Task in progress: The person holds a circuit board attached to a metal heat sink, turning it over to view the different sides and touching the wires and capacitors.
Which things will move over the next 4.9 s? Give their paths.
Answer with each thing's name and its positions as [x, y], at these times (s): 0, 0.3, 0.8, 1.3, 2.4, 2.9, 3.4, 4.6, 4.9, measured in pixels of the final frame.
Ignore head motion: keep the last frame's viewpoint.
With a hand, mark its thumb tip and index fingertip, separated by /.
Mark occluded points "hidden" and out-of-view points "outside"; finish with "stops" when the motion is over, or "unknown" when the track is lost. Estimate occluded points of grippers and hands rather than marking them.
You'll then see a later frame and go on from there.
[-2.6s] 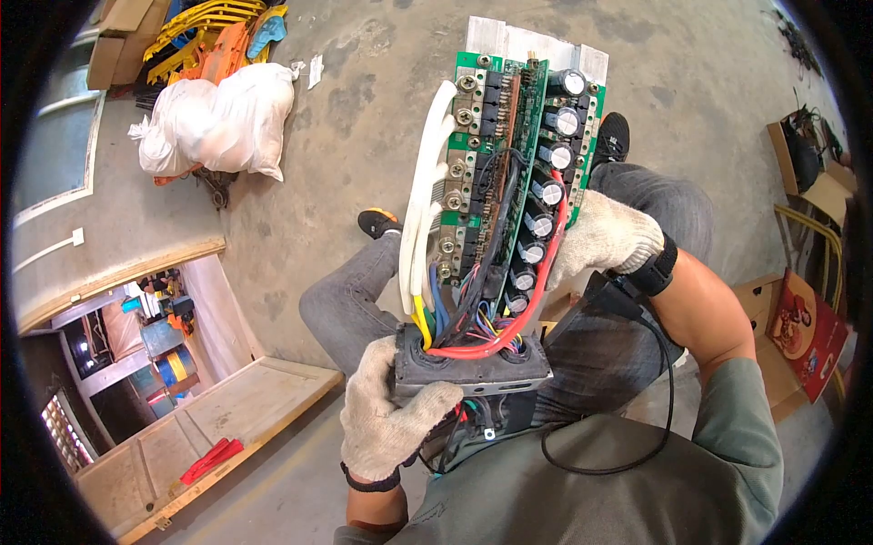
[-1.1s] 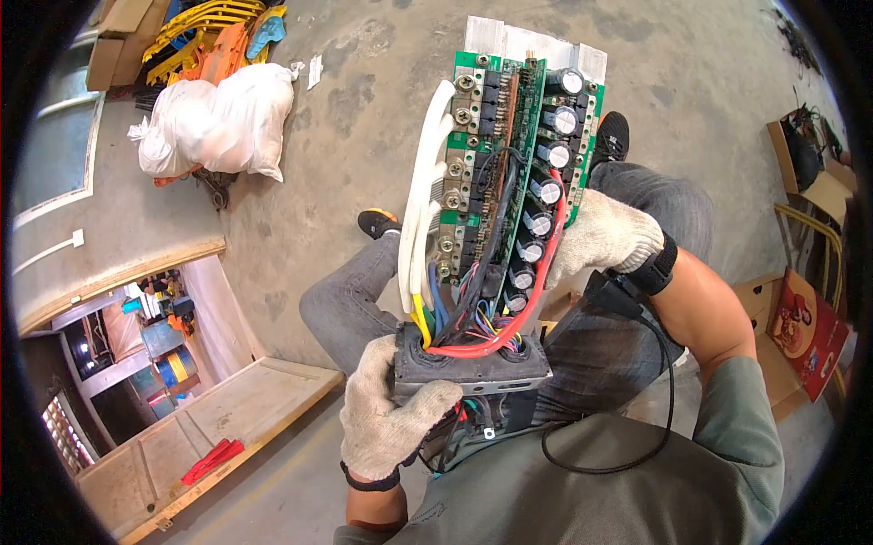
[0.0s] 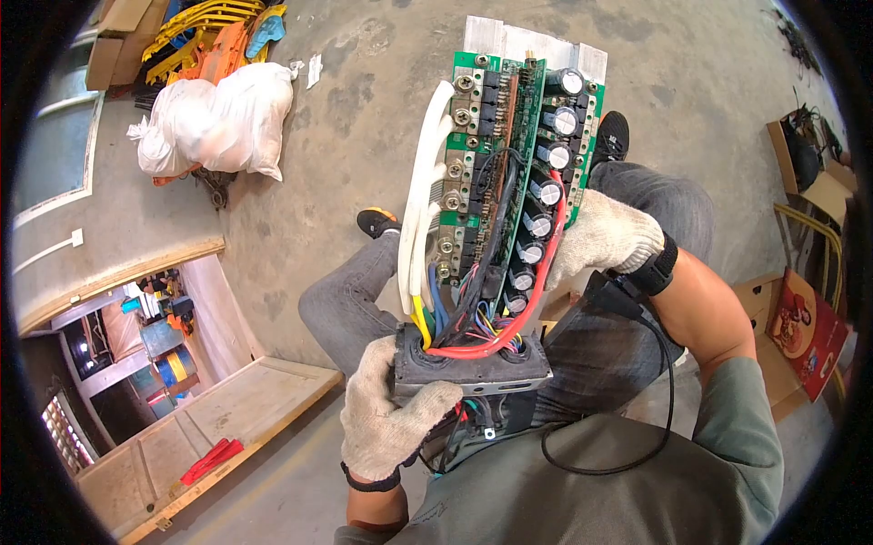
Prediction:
green circuit board with metal heat sink and wires: [499, 203] [499, 203] [498, 203] [500, 202] [515, 198] stops
left hand: [455, 384]/[419, 345] [458, 385]/[419, 344] [457, 382]/[420, 347] [456, 383]/[418, 349] [471, 385]/[429, 346] [469, 384]/[427, 346] [478, 392]/[432, 347] [478, 405]/[425, 347] [477, 404]/[424, 349]
right hand: [550, 300]/[517, 248] [543, 298]/[508, 239] [543, 298]/[513, 242] [545, 294]/[513, 235] [565, 294]/[529, 243] [553, 295]/[512, 220] [558, 275]/[529, 245] [559, 284]/[512, 213] [555, 281]/[516, 220]

